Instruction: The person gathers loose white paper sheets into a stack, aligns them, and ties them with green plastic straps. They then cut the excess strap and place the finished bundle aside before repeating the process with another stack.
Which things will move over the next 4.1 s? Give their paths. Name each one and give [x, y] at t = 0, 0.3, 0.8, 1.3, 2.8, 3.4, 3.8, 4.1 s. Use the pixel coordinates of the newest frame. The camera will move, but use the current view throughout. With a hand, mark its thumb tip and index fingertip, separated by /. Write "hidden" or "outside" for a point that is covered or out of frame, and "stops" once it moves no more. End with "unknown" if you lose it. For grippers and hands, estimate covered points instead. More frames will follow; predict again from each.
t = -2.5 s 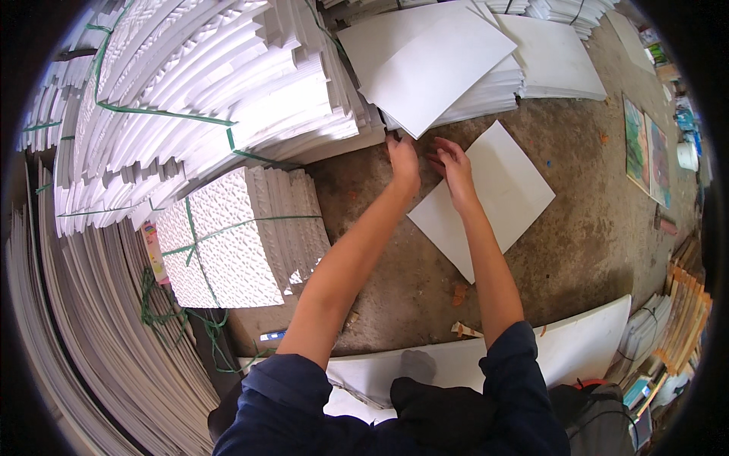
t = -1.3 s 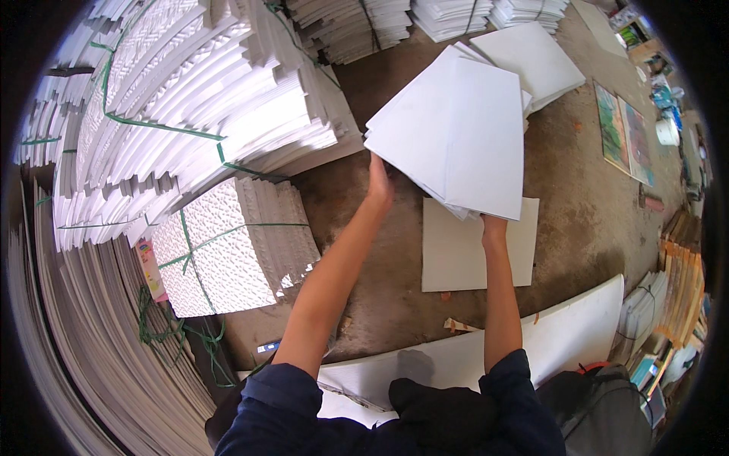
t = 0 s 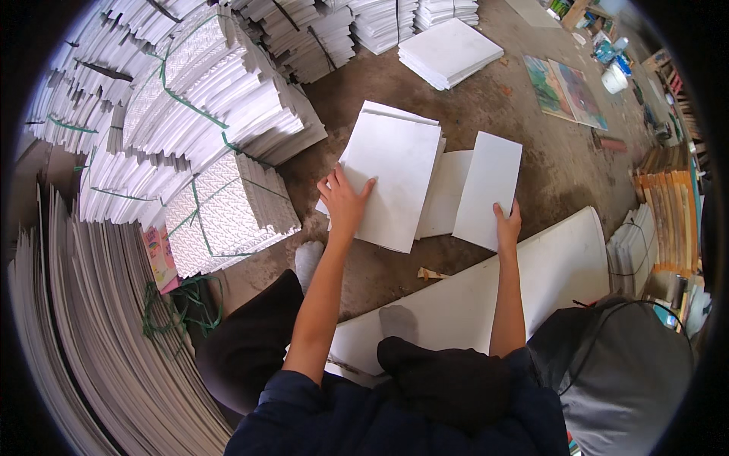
stack of white paper sheets: [387, 177] [387, 178] [362, 137] [328, 151] [299, 304] [299, 304] hidden hidden
batch of white paper sheets: hidden hidden hidden hidden [383, 172] [366, 247] [334, 283] [334, 287]
left hand: [373, 182]/[338, 164] [371, 179]/[337, 167] [346, 162]/[318, 153] [325, 191]/[299, 174] [342, 199]/[328, 184] [342, 280]/[325, 253] [315, 286]/[296, 268] [328, 226]/[311, 203]
right hand: [495, 204]/[511, 197] [430, 195]/[448, 182] [399, 167]/[424, 139] [380, 183]/[398, 159] [424, 197]/[436, 188] [408, 261]/[422, 242] [364, 292]/[377, 271] [407, 220]/[423, 204]

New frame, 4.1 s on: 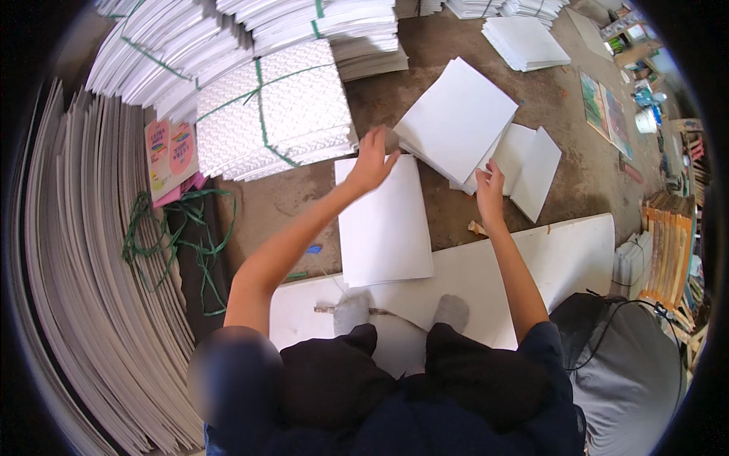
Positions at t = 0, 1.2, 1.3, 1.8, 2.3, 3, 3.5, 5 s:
batch of white paper sheets: [458, 117] [396, 215] [392, 216] [378, 217] [378, 217] hidden hidden hidden
batch of stained white sheets: hidden [461, 124] [461, 124] [461, 124] [468, 125] [393, 207] [372, 213] hidden
batch of white paper sheets: hidden hidden hidden hidden hidden [465, 129] [465, 129] [376, 227]
left hand: [396, 154]/[382, 126] [372, 228]/[346, 196] [368, 228]/[342, 198] [373, 208]/[355, 174] [427, 131]/[405, 125] [354, 226]/[339, 202] [336, 234]/[313, 208] [341, 229]/[323, 208]
right hand: [477, 170]/[489, 161] [426, 240]/[437, 224] [421, 242]/[433, 226] [448, 198]/[462, 187] [480, 175]/[483, 176] [421, 257]/[432, 242] [429, 242]/[442, 219] [410, 220]/[418, 201]

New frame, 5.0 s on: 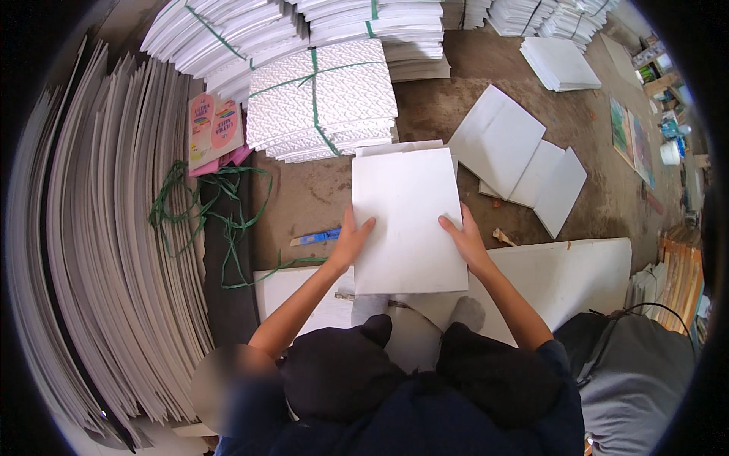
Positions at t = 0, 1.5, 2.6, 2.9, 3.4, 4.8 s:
wide white paper sheet: [533, 173] [521, 183] [468, 169] [460, 143] [422, 188] [412, 214]
batch of white paper sheets: [408, 221] [400, 235] [400, 235] [400, 235] hidden hidden
left hand: [374, 219]/[358, 198] [523, 149]/[504, 133] [430, 166]/[416, 140] [404, 166]/[377, 129] [387, 214]/[363, 187] [440, 140]/[442, 123]
right hand: [441, 217]/[449, 201] [526, 204]/[519, 202] [539, 165]/[527, 155] [517, 151]/[535, 122] [467, 191]/[483, 171] [556, 131]/[554, 139]

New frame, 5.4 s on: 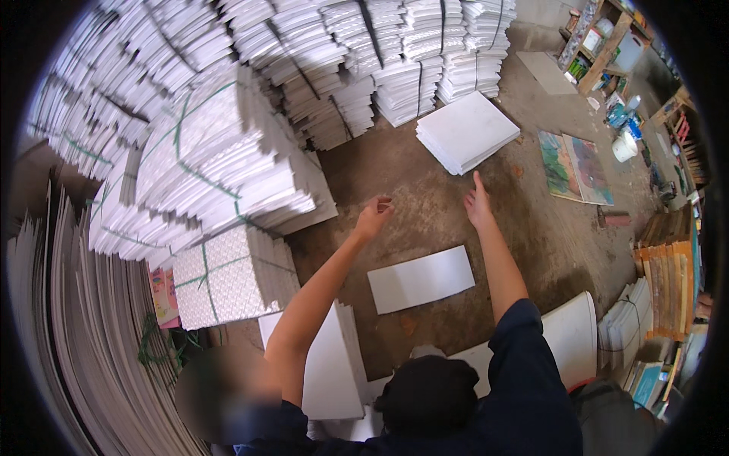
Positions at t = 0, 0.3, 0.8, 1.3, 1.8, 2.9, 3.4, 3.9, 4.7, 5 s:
thick stack of white paper sheets: [468, 131] [472, 129] [472, 129] [430, 211] [419, 241] [345, 360] [302, 378] [309, 374] stops
batch of white paper sheets: hidden hidden hidden hidden hidden [419, 236] [419, 236] [419, 236] [416, 265] [334, 354]
left hand: [389, 209]/[384, 201] [404, 212]/[400, 208] [409, 211]/[406, 209] [378, 217]/[376, 221] [396, 253]/[377, 239] [328, 328]/[312, 289] [296, 376]/[269, 353] [333, 335]/[320, 304] [376, 296]/[359, 281] [289, 345]/[271, 310]
right hand: [473, 173]/[473, 184] [461, 150]/[464, 162] [467, 146]/[467, 157] [452, 250]/[449, 245] [442, 265]/[466, 247] [405, 355]/[434, 320] [343, 365]/[360, 337] [428, 291]/[444, 276] [456, 279]/[460, 268] [384, 361]/[394, 332]

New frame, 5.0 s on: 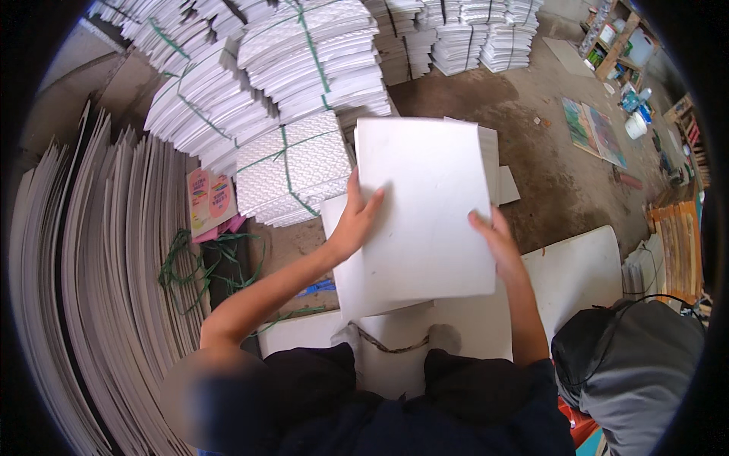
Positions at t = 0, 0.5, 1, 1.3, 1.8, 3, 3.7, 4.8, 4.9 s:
batch of white paper sheets: [425, 207] [384, 246] [386, 247] [386, 247] [386, 247] hidden hidden hidden hidden
stack of streaked white sheets: hidden [468, 162] [468, 162] [468, 162] [472, 160] [376, 248] [382, 247] [399, 241] [410, 244]
left hand: [383, 194]/[360, 174] [352, 247]/[329, 226] [375, 217]/[355, 184] [443, 176]/[426, 155] [456, 176]/[431, 169] [332, 232]/[337, 226] [318, 242]/[342, 238] [364, 249]/[383, 254] unknown
right hand: [472, 213]/[472, 200] [419, 241]/[428, 221] [446, 213]/[456, 198] [495, 197]/[500, 195] [494, 183]/[496, 187] [425, 251]/[435, 221] [434, 211]/[427, 217] [452, 213]/[432, 218] [459, 216]/[438, 222]

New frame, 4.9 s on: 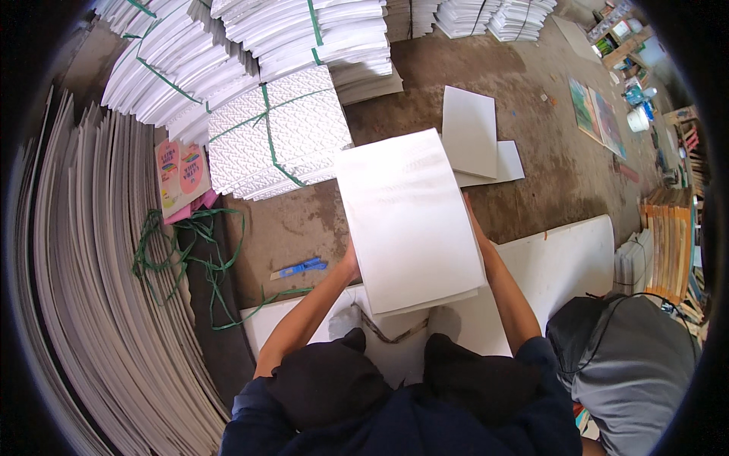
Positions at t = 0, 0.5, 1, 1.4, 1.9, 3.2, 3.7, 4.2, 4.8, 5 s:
thin batch of white sheets: [469, 131] [470, 128] [457, 122] [460, 121] [464, 135] [412, 215] [409, 210] [402, 213] stops
right hand: [462, 191]/[435, 193] [480, 166]/[497, 167] [471, 156]/[475, 157] [460, 160]/[475, 160] [504, 207]/[509, 180] [475, 182]/[461, 176] [462, 194]/[444, 196] [449, 190]/[446, 158] [443, 193]/[434, 152] [458, 198]/[459, 154]

